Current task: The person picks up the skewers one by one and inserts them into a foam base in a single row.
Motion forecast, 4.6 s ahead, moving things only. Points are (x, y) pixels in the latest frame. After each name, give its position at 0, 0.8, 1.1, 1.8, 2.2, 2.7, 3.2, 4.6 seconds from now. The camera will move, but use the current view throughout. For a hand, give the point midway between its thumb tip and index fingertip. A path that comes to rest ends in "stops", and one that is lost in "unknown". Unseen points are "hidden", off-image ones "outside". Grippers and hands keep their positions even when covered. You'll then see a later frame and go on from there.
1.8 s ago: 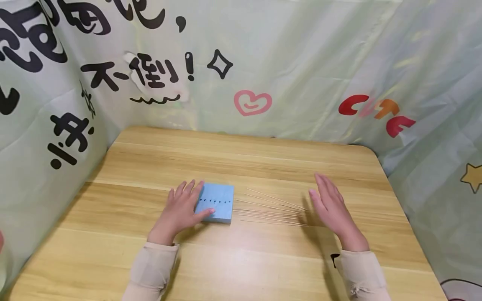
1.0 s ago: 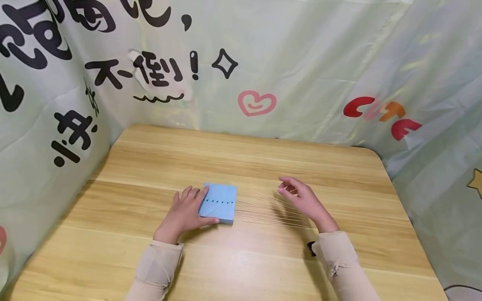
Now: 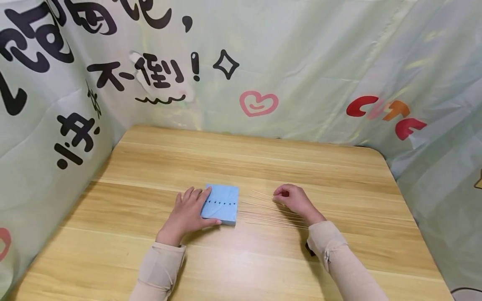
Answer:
thin bamboo skewer: (282, 200) (281, 200) (281, 198) (282, 177) (267, 172) (238, 175) (210, 180) (208, 186)
right hand: (278, 198) (279, 199) (280, 197) (284, 176) (270, 171) (241, 172) (213, 177) (208, 188)

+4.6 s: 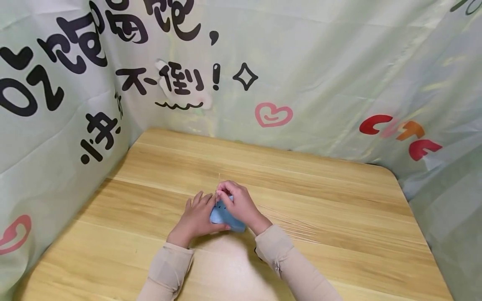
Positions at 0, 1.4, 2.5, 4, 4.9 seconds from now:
thin bamboo skewer: (289, 218) (289, 218) (289, 218) (293, 218) (299, 195)
right hand: (220, 193) (278, 192) (304, 203) (299, 220) (302, 200)

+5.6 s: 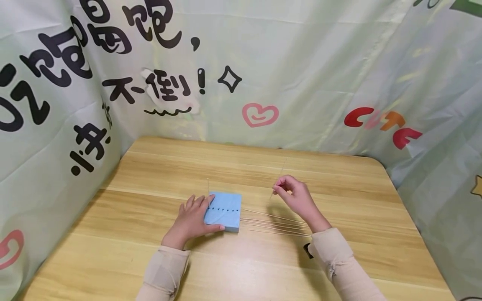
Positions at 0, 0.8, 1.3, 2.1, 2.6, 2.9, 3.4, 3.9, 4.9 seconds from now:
thin bamboo skewer: (276, 186) (249, 183) (228, 187) (214, 191) stops
right hand: (279, 188) (252, 185) (230, 187) (217, 195) (216, 202) (215, 203) (224, 199) (250, 196) (279, 200)

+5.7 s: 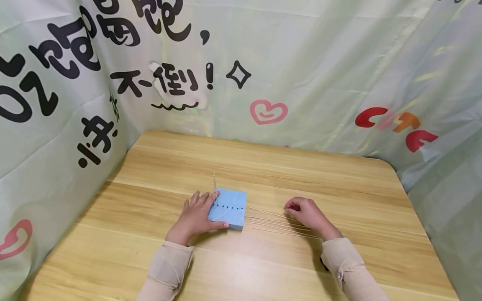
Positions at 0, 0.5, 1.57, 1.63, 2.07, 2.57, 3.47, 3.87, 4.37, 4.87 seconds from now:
thin bamboo skewer: (283, 216) (283, 216) (283, 217) (283, 217) (285, 213) (285, 194) (275, 181) (260, 179) (232, 184) (225, 187)
right hand: (289, 212) (289, 215) (287, 219) (287, 219) (289, 215) (292, 202) (276, 190) (261, 187) (232, 190) (227, 193)

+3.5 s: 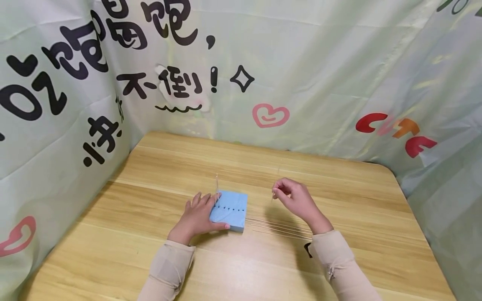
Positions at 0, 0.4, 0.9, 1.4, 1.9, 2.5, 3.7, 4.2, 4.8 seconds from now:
thin bamboo skewer: (276, 183) (262, 181) (234, 185) (227, 188) (226, 192) stops
right hand: (277, 192) (262, 189) (234, 192) (229, 194) (229, 202) (234, 201) (291, 211) (296, 217) (291, 227)

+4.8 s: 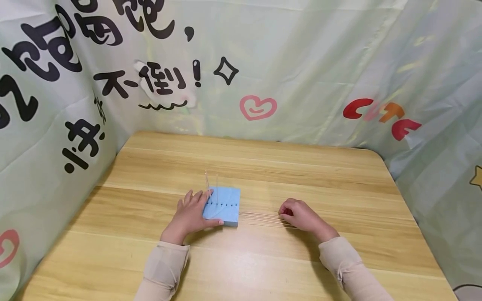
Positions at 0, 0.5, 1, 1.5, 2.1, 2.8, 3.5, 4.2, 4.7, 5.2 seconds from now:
thin bamboo skewer: (278, 217) (279, 217) (283, 208) (282, 186) (265, 180) (227, 185) (222, 190) stops
right hand: (284, 217) (284, 217) (288, 208) (287, 192) (267, 183) (228, 187) (225, 197) (228, 199) (254, 196) (282, 200)

